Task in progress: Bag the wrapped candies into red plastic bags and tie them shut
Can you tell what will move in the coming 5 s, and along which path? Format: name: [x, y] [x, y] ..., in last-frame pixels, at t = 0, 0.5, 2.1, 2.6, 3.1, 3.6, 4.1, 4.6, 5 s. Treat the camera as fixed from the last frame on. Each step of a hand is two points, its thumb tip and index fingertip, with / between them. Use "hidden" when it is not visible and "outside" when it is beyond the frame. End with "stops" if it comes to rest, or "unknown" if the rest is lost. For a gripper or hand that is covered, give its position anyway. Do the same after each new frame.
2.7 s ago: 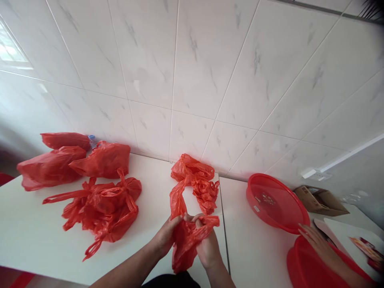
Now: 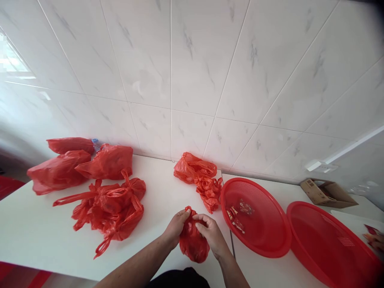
red plastic bag of candies: [194, 242] [193, 238] [176, 250] [151, 224] [131, 202] stops
red plastic bag: [209, 198] [209, 198] [209, 198] [209, 198] [209, 198] [206, 207] [202, 217] [204, 224] [203, 228]
crumpled red plastic bags: [208, 187] [208, 187] [208, 187] [208, 187] [208, 187] [204, 193] [200, 198] stops
left hand: [193, 209]/[194, 218] [193, 217]/[194, 221] [173, 238]/[180, 231] unknown
right hand: [198, 222]/[195, 219] [199, 221]/[195, 217] [191, 251]/[188, 250] [204, 244]/[203, 243] [246, 225]/[247, 222] unknown

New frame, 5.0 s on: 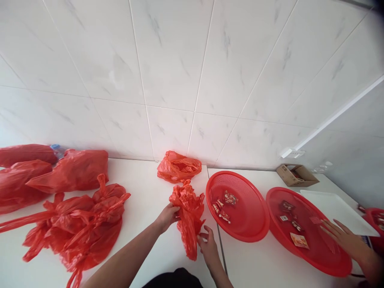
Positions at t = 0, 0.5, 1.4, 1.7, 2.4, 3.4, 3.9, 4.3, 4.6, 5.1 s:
red plastic bag: [190, 228] [173, 231] [192, 244] [197, 251] [200, 238] [192, 239] [190, 232] [193, 224] [189, 238] [191, 244]
crumpled red plastic bags: [185, 197] [185, 201] [196, 202] [196, 201] [197, 209] stops
left hand: [182, 208]/[182, 206] [168, 206]/[166, 207] [193, 209]/[191, 201] [195, 215]/[195, 205] [173, 220]/[175, 221] [175, 253]/[178, 264] [152, 233]/[157, 243] [155, 228]/[154, 234] [156, 221]/[152, 229] [169, 242]/[162, 251]
right hand: [199, 235]/[203, 227] [198, 227]/[199, 224] [205, 244]/[205, 238] [212, 250]/[211, 244] [228, 234]/[231, 234] [200, 244]/[193, 244] unknown

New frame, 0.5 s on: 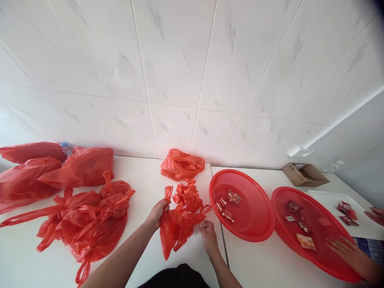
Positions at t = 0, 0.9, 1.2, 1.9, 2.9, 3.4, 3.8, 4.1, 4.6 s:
red plastic bag: [176, 228] [195, 241] [200, 248] [202, 235] [195, 237] [193, 229] [196, 221] [191, 236] [194, 241]
crumpled red plastic bags: [188, 198] [199, 200] [199, 199] [200, 207] stops
left hand: [171, 204]/[169, 204] [196, 207]/[194, 199] [198, 213]/[198, 203] [176, 217]/[178, 218] [178, 250]/[180, 261] [155, 229]/[160, 239] [158, 225]/[157, 231] [159, 217]/[155, 226] [172, 239]/[165, 247]
right hand: [200, 224]/[202, 222] [208, 242]/[208, 236] [214, 248]/[214, 242] [231, 232]/[234, 233] [202, 241]/[195, 241] unknown

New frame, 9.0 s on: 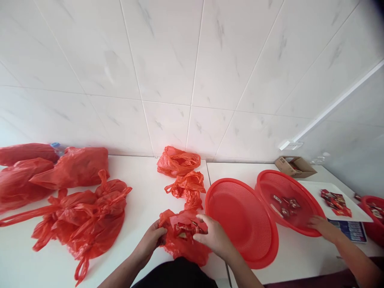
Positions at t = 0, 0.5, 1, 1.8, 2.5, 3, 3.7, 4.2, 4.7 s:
red plastic bag: [183, 241] [179, 240] [176, 242] [174, 248] [178, 252] [179, 244] [184, 236] [186, 242] [158, 224]
handful of wrapped candies: [182, 234] [181, 229] [178, 234] [174, 242] hidden hidden hidden hidden hidden
red patterned wrapped candies: [193, 227] [190, 232] [186, 236] [179, 245] hidden hidden hidden hidden hidden
left hand: [168, 233]/[165, 231] [163, 219]/[160, 226] [151, 220]/[148, 226] [153, 249]/[159, 247] [178, 233]/[184, 230] [175, 224]/[175, 225] [163, 240]/[163, 242] [180, 252]/[187, 232] [148, 223]/[154, 222]
right hand: [198, 232]/[196, 216] [213, 225]/[218, 232] [204, 218]/[209, 226] [205, 215]/[199, 227] [188, 210]/[180, 225] [188, 228]/[184, 212] [206, 220]/[207, 214] [179, 251]/[181, 234] [189, 239]/[187, 227]

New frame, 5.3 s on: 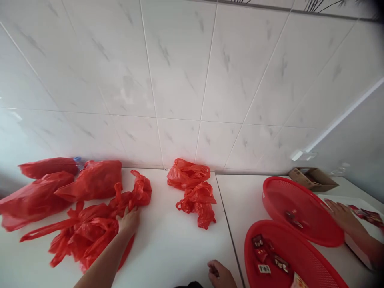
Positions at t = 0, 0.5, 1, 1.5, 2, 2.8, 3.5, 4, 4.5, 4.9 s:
red plastic bag: [199, 196] [199, 196] [208, 192] [199, 222] [202, 229] [204, 264] [189, 259] [198, 244] [192, 247] [196, 249]
handful of assorted wrapped candies: [271, 260] [271, 260] [271, 260] [271, 260] [271, 260] [271, 260] [271, 260] [271, 254] [259, 249] [253, 246]
left hand: [136, 215]/[143, 210] [185, 203]/[184, 193] [195, 195]/[197, 199] [200, 228]/[197, 232] [172, 230]/[172, 234] [183, 230]/[182, 228] [176, 253]/[171, 254] [180, 228]/[184, 225] [175, 241]/[177, 238] [178, 242]/[180, 240]
right hand: [210, 275]/[206, 269] [250, 234]/[264, 224] [217, 233]/[215, 235] [202, 233]/[201, 236] [236, 223]/[232, 224] [228, 244]/[230, 248] [220, 260]/[213, 253] [266, 246]/[262, 240] unknown

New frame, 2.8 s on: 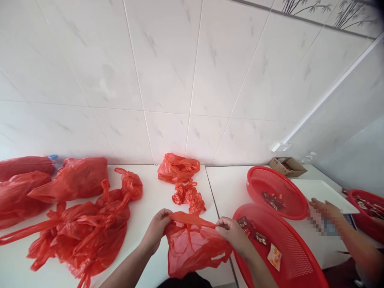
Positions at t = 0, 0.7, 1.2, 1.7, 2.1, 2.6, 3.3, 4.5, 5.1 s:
red plastic bag: [195, 246] [182, 243] [190, 229] [185, 234] [188, 235] [189, 231] [185, 233] [190, 217] [196, 230]
handful of assorted wrapped candies: [257, 238] [257, 238] [252, 230] [243, 228] [238, 227] [240, 232] [191, 235] [186, 217] [193, 229]
left hand: [175, 218]/[174, 217] [168, 239]/[164, 241] [172, 217]/[176, 214] [168, 230]/[170, 228] [171, 231]/[172, 230] [170, 227]/[173, 226] [168, 224]/[174, 224] [163, 218]/[163, 211] [178, 227]/[175, 230]
right hand: [217, 226]/[218, 230] [210, 241]/[203, 236] [248, 225]/[246, 220] unknown

